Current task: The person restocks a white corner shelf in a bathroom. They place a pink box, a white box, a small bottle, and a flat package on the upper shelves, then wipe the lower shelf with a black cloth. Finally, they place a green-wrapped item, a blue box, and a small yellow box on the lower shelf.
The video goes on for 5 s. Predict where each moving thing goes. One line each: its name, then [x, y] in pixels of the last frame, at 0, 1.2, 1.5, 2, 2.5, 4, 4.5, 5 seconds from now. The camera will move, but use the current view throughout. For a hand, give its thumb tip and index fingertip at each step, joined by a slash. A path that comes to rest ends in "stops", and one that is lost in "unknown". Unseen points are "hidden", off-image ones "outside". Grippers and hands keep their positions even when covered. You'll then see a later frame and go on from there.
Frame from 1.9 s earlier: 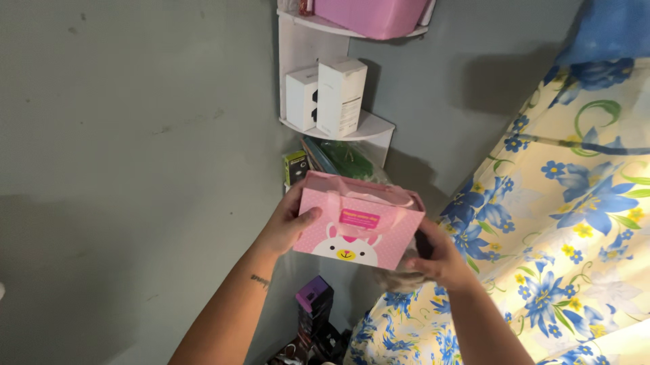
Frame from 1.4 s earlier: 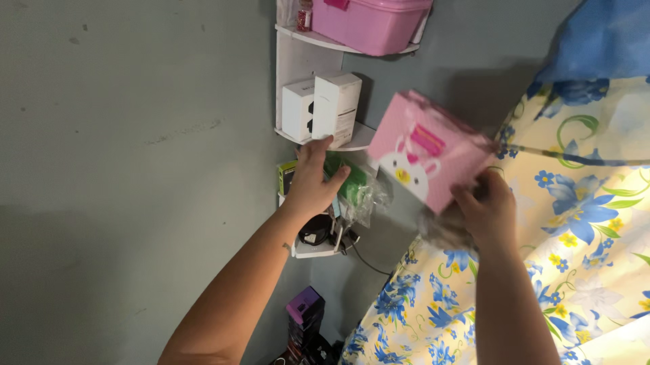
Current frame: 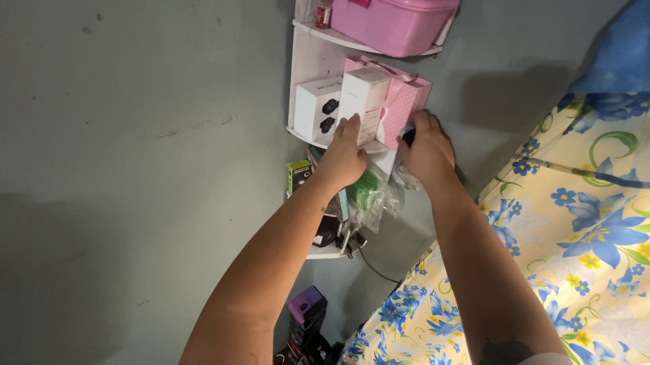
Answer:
white earbuds box: [317, 107] [317, 107] [317, 107] [304, 102] [295, 99] [320, 104] stops
grey dusting cloth: [406, 174] [405, 174] [405, 174] [446, 184] [409, 193] [404, 194] [397, 243] [326, 273]
left hand: [360, 151]/[354, 115] [364, 110]/[372, 74] [371, 112]/[371, 68] [377, 112]/[362, 65] [368, 105]/[355, 56] [313, 133]/[306, 102] [299, 216]/[295, 191] [324, 263]/[326, 246]
right hand: [398, 139]/[412, 116] [398, 139]/[413, 117] [398, 139]/[414, 117] [379, 175]/[370, 137] [382, 170]/[359, 130] [383, 169]/[358, 133] [391, 227]/[382, 199] [336, 261]/[336, 241]

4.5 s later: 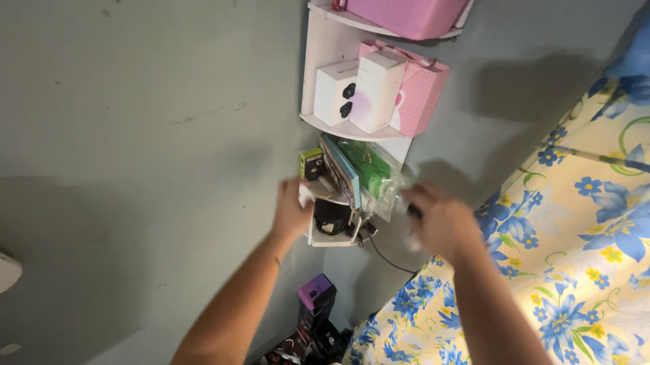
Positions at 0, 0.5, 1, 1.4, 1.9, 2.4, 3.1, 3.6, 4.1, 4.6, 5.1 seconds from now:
grey dusting cloth: [414, 235] [339, 262] [332, 246] [330, 250] [324, 248] [290, 236] [280, 179] [330, 82] [315, 103] [300, 121] [305, 161]
small black bottle with white cap: hidden hidden hidden hidden hidden hidden outside outside outside outside [325, 53]
left hand: [313, 205]/[309, 179] [337, 253]/[339, 235] [319, 242]/[317, 229] [324, 227]/[318, 215] [320, 224]/[311, 212] [285, 232]/[277, 220] [291, 106]/[292, 95] outside outside outside [329, 59]/[320, 50]
right hand: [409, 219]/[400, 189] [349, 251]/[350, 231] [363, 195]/[369, 181] [355, 209]/[363, 200] [458, 54]/[468, 47] unknown

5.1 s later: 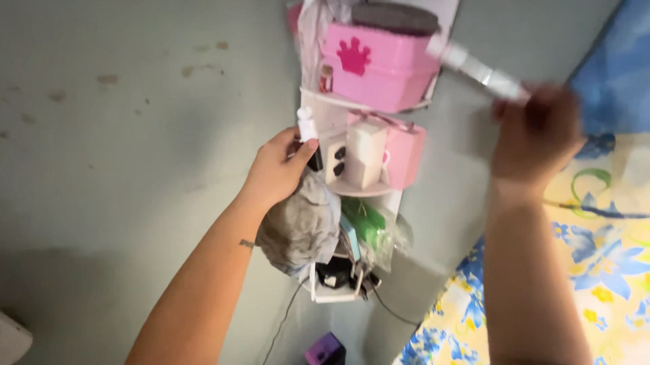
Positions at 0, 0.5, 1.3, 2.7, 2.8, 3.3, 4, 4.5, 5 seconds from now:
grey dusting cloth: [301, 227] [313, 267] [339, 287] [334, 295] [335, 295] [330, 293] [300, 299] [300, 298] [304, 294]
small black bottle with white cap: [310, 139] [317, 198] [369, 207] [387, 173] [387, 173] [376, 171] stops
white pen: [479, 71] [398, 203] [403, 224] hidden hidden hidden hidden hidden [315, 142]
left hand: [313, 144]/[307, 137] [322, 205]/[317, 199] [360, 231]/[356, 223] [348, 246]/[347, 237] [348, 246]/[347, 237] [341, 240]/[339, 231] [308, 246]/[306, 235] [309, 246]/[307, 234] [314, 246]/[313, 237]
right hand: [514, 106]/[525, 96] [425, 202]/[426, 193] [375, 206]/[370, 192] [387, 187]/[395, 186] [387, 187]/[395, 186] [373, 209]/[357, 194] [318, 150]/[313, 144] [313, 147]/[319, 137] [320, 158]/[318, 137]

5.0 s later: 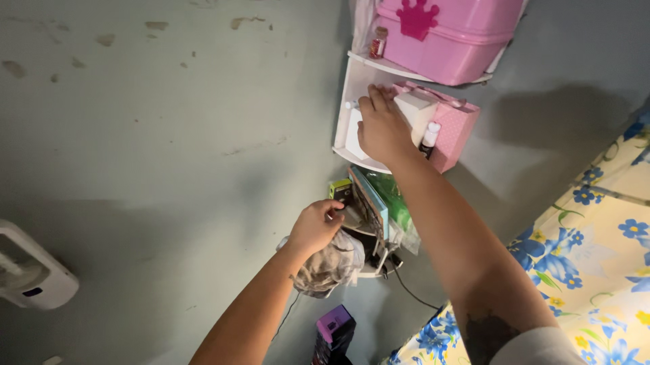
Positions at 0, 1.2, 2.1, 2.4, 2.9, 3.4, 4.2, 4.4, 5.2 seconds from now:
grey dusting cloth: [327, 264] [348, 293] [350, 285] [352, 281] [352, 280] [354, 279] [361, 286] [359, 287] [366, 292]
white pen: [353, 105] [367, 107] stops
colorful flat packets with orange edge: [365, 205] [378, 214] [370, 207] [369, 205] [365, 202] [364, 198] [369, 201] [368, 203] [376, 210]
left hand: [342, 217]/[341, 207] [361, 252]/[360, 227] [358, 242]/[354, 212] [361, 238]/[362, 211] [359, 238]/[361, 210] [365, 235]/[364, 207] [370, 243]/[370, 212] [370, 244]/[368, 214] [366, 234]/[373, 228]
right hand: [361, 124]/[362, 101] [385, 248]/[390, 234] [368, 234]/[378, 232] [369, 231]/[380, 222] [367, 228]/[376, 231] [367, 225]/[373, 228] [371, 223]/[376, 229] [371, 223]/[377, 231] [381, 236]/[385, 238]

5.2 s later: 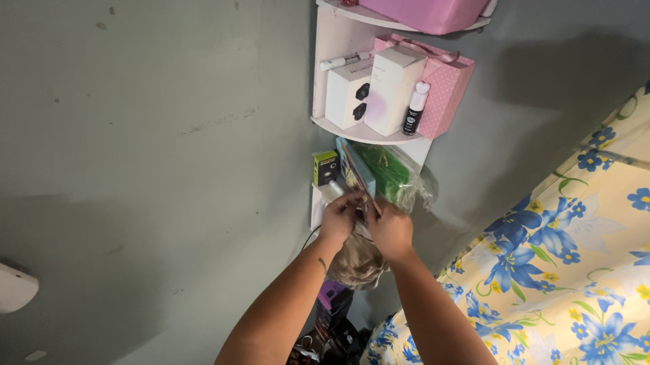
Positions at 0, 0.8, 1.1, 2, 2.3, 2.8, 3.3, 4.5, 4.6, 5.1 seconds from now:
grey dusting cloth: [356, 262] [357, 279] [346, 279] [316, 294] [315, 293] [333, 311] [333, 312] [347, 307] [356, 315] [368, 313]
colorful flat packets with orange edge: [354, 182] [374, 214] [357, 220] [338, 229] [344, 234] [349, 244] [353, 244] [345, 234] [351, 234] [360, 222]
white card in clear sleeve: hidden hidden hidden [385, 205] [395, 210] [367, 229] [336, 237] [325, 231] [331, 231] [355, 229]
left hand: [354, 203]/[362, 196] [372, 223]/[373, 215] [355, 226]/[360, 214] [318, 241]/[323, 233] [325, 242]/[328, 236] [341, 252]/[340, 241] [323, 252]/[330, 237] [325, 243]/[325, 225] [329, 243]/[330, 224] [363, 245]/[361, 231]
right hand: [369, 205]/[373, 207] [386, 238]/[389, 234] [370, 251]/[373, 243] [385, 209]/[392, 212] [411, 224]/[416, 226] [386, 247]/[397, 234] [350, 254]/[354, 231] [404, 264]/[376, 233] [393, 277]/[370, 237] [369, 255]/[374, 239]

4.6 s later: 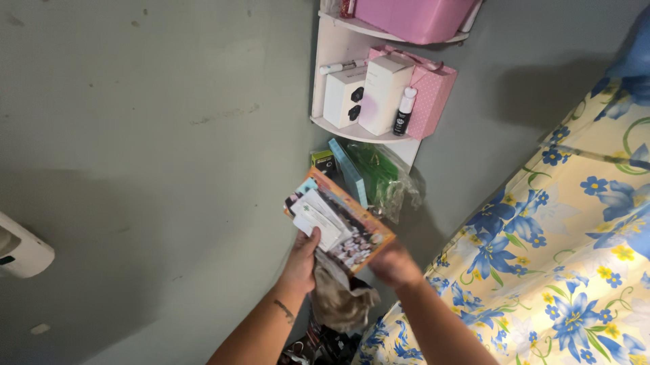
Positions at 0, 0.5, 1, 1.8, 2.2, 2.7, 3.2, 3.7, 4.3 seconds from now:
grey dusting cloth: [342, 298] [353, 297] [366, 284] [374, 266] [363, 257] [377, 206] [377, 151] [376, 121] [370, 147]
colorful flat packets with orange edge: [339, 222] [348, 213] [384, 205] [411, 190] [412, 185] [414, 132] [409, 75] [406, 54] [402, 49]
white card in clear sleeve: [321, 220] [344, 220] [376, 212] [405, 195] [406, 191] [401, 123] [398, 67] [405, 51] [393, 44]
left hand: [319, 231]/[320, 215] [350, 234]/[348, 222] [379, 224]/[380, 212] [395, 211]/[393, 203] [386, 205]/[377, 185] [382, 135]/[371, 113] [380, 71]/[373, 64] [382, 43]/[375, 46] [374, 60]/[376, 66]
right hand: [375, 258]/[356, 223] [355, 244]/[361, 230] [387, 236]/[395, 218] [412, 219]/[423, 203] [415, 214]/[430, 194] [435, 157]/[441, 129] [451, 102]/[473, 75] [435, 92]/[432, 74] [432, 79]/[427, 61]

